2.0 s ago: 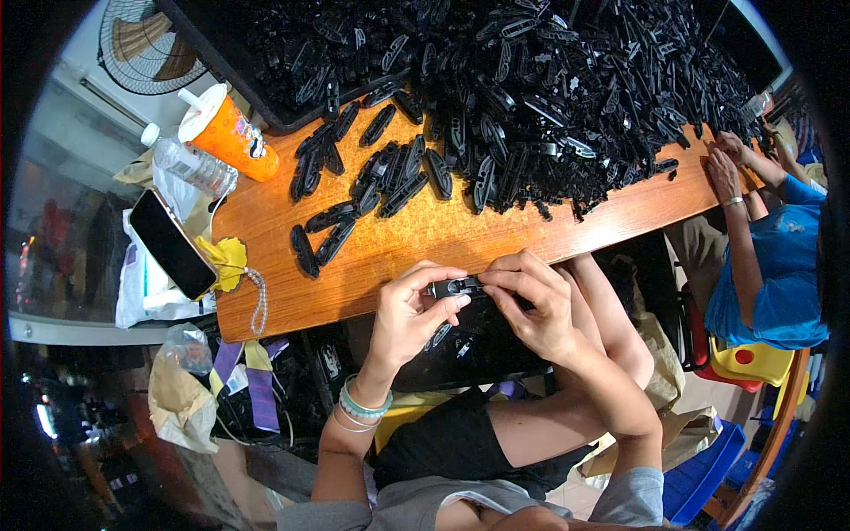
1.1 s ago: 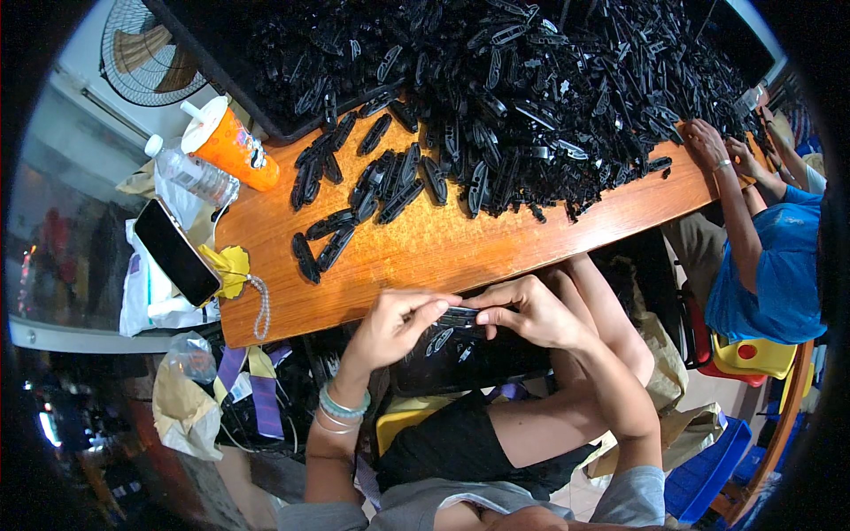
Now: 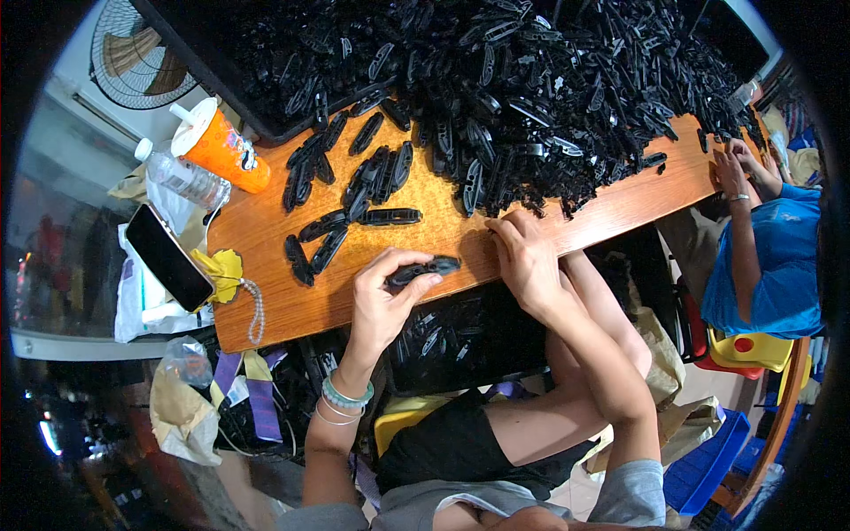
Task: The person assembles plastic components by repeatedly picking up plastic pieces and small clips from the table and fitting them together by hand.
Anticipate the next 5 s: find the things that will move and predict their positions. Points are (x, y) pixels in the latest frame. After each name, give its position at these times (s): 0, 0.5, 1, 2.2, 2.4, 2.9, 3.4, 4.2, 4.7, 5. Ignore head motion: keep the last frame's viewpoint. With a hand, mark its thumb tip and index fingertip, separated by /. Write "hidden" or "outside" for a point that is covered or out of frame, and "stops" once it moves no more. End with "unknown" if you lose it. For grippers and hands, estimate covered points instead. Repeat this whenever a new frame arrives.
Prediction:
black oblong plastic housing: (424, 271) (451, 290) (445, 300) hidden hidden hidden hidden hidden hidden hidden
black oblong plastic housing: hidden hidden hidden (444, 190) (422, 191) (430, 282) (451, 306) (448, 309) (448, 321) (450, 333)
small black clip: hidden hidden hidden hidden (532, 241) (527, 243) (463, 300) (457, 306) hidden hidden
left hand: (429, 280)/(418, 260) (456, 301)/(452, 277) (451, 307)/(448, 291) (456, 196)/(450, 184) (426, 196)/(423, 172) (444, 293)/(430, 269) (461, 313)/(462, 289) (459, 317)/(453, 296) (446, 323)/(451, 309) (442, 315)/(450, 306)
right hand: (497, 238)/(493, 221) (487, 282)/(489, 266) (473, 305)/(476, 282) (528, 226)/(517, 205) (551, 232)/(546, 218) (536, 250)/(540, 245) (487, 304)/(483, 296) (484, 315)/(475, 299) (470, 323)/(468, 307) (478, 316)/(474, 310)

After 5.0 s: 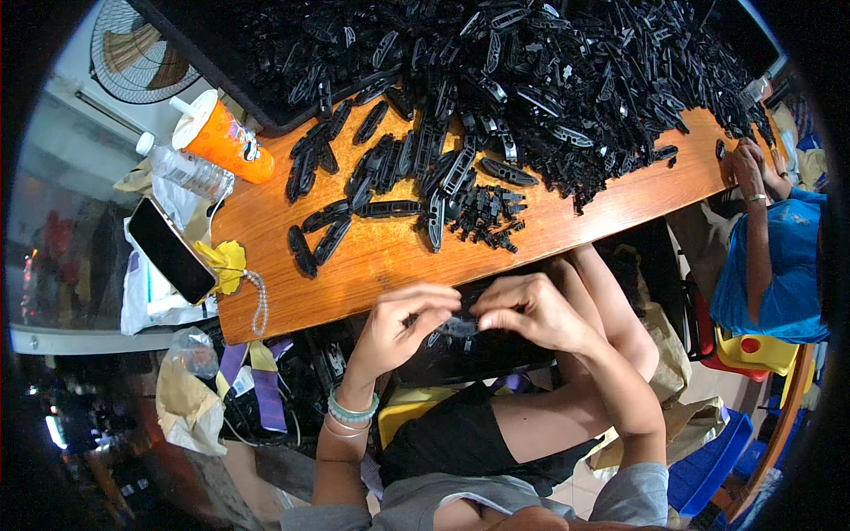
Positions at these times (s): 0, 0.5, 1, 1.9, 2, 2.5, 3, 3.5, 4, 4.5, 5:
black oblong plastic housing: (436, 220) (425, 230) (418, 248) (444, 282) (444, 282) (447, 295) hidden hidden hidden hidden hidden
black oblong plastic housing: (388, 208) (388, 208) (388, 208) (388, 208) (388, 208) (388, 208) (396, 205) (409, 237) (437, 286) (427, 302) hidden
small black clip: hidden (511, 202) (472, 246) (454, 277) (454, 277) hidden hidden hidden hidden hidden hidden
small black clip: hidden hidden hidden hidden hidden hidden hidden (502, 207) (454, 278) hidden hidden
left hand: (447, 308)/(456, 299) (427, 237)/(411, 235) (427, 256)/(407, 258) (453, 288)/(440, 271) (454, 288)/(440, 272) (445, 295)/(450, 283) (383, 213)/(384, 195) (420, 258)/(405, 230) (449, 293)/(446, 268) (430, 305)/(436, 291) (343, 246)/(327, 234)
right hand: (484, 310)/(480, 303) (521, 212)/(522, 196) (485, 255)/(481, 241) (479, 282)/(471, 273) (479, 282)/(471, 274) (469, 298)/(468, 281) (503, 207)/(494, 193) (509, 208)/(503, 194) (469, 277)/(473, 270) (458, 301)/(458, 285) (493, 193)/(485, 190)

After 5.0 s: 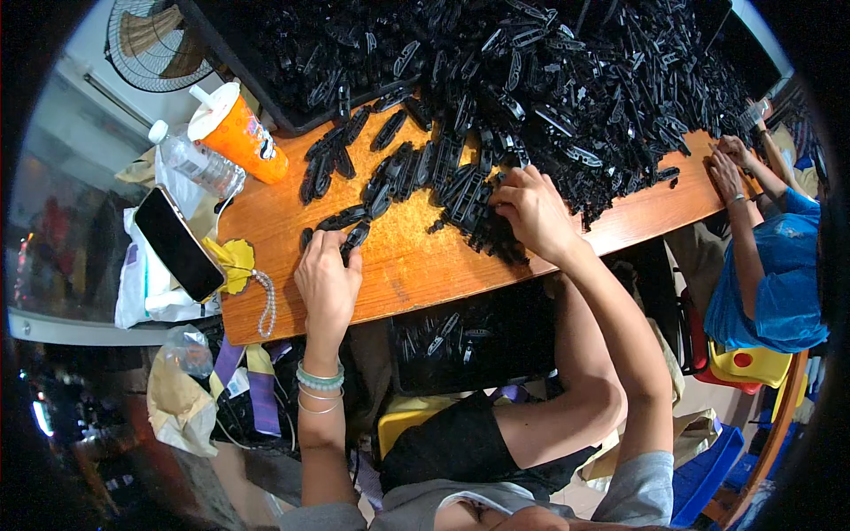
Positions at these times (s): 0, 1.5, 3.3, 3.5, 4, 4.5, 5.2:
black oblong plastic housing: (352, 242) (486, 303) hidden hidden hidden hidden hidden
black oblong plastic housing: hidden hidden (474, 279) (466, 308) hidden hidden hidden
black oblong plastic housing: (341, 218) (341, 218) (341, 218) (341, 218) (349, 208) (462, 264) (513, 290)
small black clip: hidden hidden hidden hidden hidden (502, 253) (506, 277)
left hand: (353, 251)/(338, 238) (474, 310)/(481, 291) (477, 286)/(473, 273) (450, 299)/(461, 274) (351, 215)/(342, 200) (480, 277)/(470, 251) (508, 311)/(500, 251)
right hand: (503, 205)/(496, 202) (502, 307)/(496, 292) (496, 290)/(492, 269) (493, 298)/(482, 284) (502, 195)/(498, 184) (524, 246)/(514, 235) (519, 274)/(520, 260)

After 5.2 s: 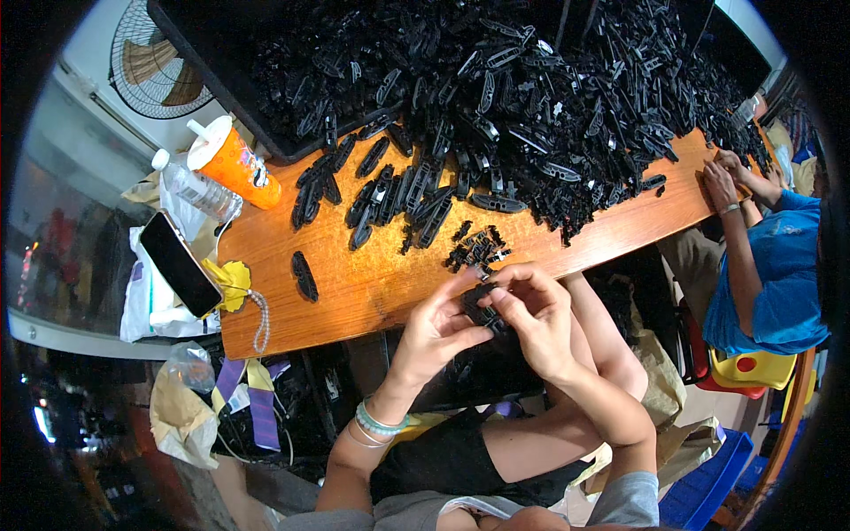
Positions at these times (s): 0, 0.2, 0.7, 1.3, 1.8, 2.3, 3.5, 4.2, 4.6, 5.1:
black oblong plastic housing: (483, 309) (470, 308) (458, 312) (436, 352) hidden hidden hidden hidden hidden hidden
black oblong plastic housing: (304, 276) (304, 276) (304, 276) (304, 276) (302, 269) (441, 302) hidden hidden hidden hidden
black oblong plastic housing: (434, 223) (434, 223) (434, 223) (434, 223) (434, 223) (434, 223) (440, 210) (430, 286) (455, 305) (456, 327)
left hand: (485, 330)/(477, 272) (480, 320)/(470, 295) (466, 318)/(454, 298) (423, 348)/(432, 340) (309, 279)/(299, 279) (443, 312)/(437, 293) (442, 231)/(427, 216) (438, 289)/(427, 272) (465, 316)/(461, 292) (450, 330)/(460, 317)
right hand: (493, 294)/(494, 281) (486, 308)/(488, 292) (489, 312)/(493, 301) (464, 345)/(460, 338) (467, 231)/(463, 220) (499, 271)/(485, 261) (525, 211)/(523, 205) (517, 212)/(515, 204) (479, 304)/(482, 294) (476, 331)/(473, 316)

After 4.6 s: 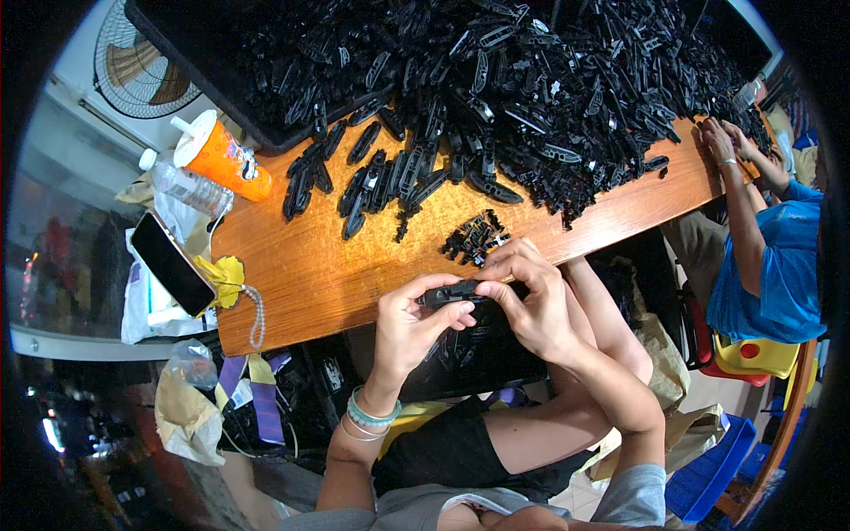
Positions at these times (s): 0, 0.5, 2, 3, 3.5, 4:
black oblong plastic housing: (453, 292) (454, 314) hidden hidden hidden hidden
black oblong plastic housing: (428, 187) (428, 187) (450, 285) hidden hidden hidden
black oblong plastic housing: (353, 218) (353, 218) (353, 218) (350, 222) (369, 265) (452, 278)
small black clip: hidden hidden hidden hidden (426, 217) (462, 271)
left hand: (463, 304)/(459, 279) (448, 318)/(458, 304) (463, 295)/(463, 271) (355, 218)/(345, 207) (374, 274)/(363, 256) (445, 299)/(442, 278)
right hand: (478, 291)/(480, 281) (475, 319)/(472, 303) (484, 293)/(475, 279) (415, 215)/(401, 205) (430, 216)/(418, 201) (477, 276)/(466, 264)

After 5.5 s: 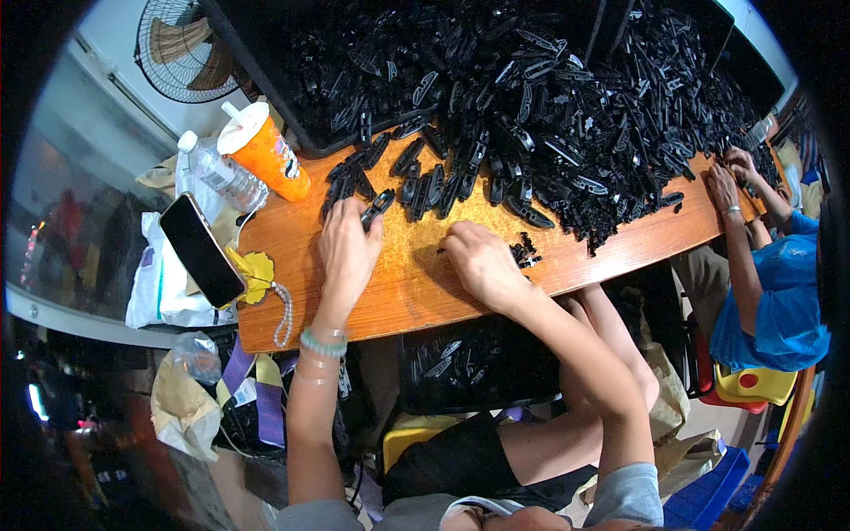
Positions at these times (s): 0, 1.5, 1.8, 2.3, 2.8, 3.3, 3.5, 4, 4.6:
black oblong plastic housing: (376, 208) (475, 341) hidden hidden hidden hidden hidden hidden hidden
black oblong plastic housing: hidden hidden hidden (395, 208) (457, 274) (506, 308) (487, 319) (474, 323) hidden
bunch of black plastic housings: (343, 186) (343, 186) (358, 174) (393, 238) (381, 248) stops
small black clip: hidden hidden hidden hidden (532, 270) (513, 298) (499, 316) hidden hidden
left hand: (376, 219)/(360, 209) (435, 268)/(435, 257) (359, 166)/(345, 154) (396, 211)/(382, 198) (459, 287)/(449, 266) (493, 320)/(487, 281) (496, 333)/(489, 294) (469, 330)/(470, 313) (352, 519)/(435, 511)
right hand: (454, 256)/(450, 245) (499, 341)/(492, 327) (504, 329)/(502, 324) (531, 242)/(537, 237) (540, 277)/(533, 264) (527, 301)/(523, 293) (512, 313)/(511, 307) (491, 340)/(492, 313) (543, 274)/(536, 263)

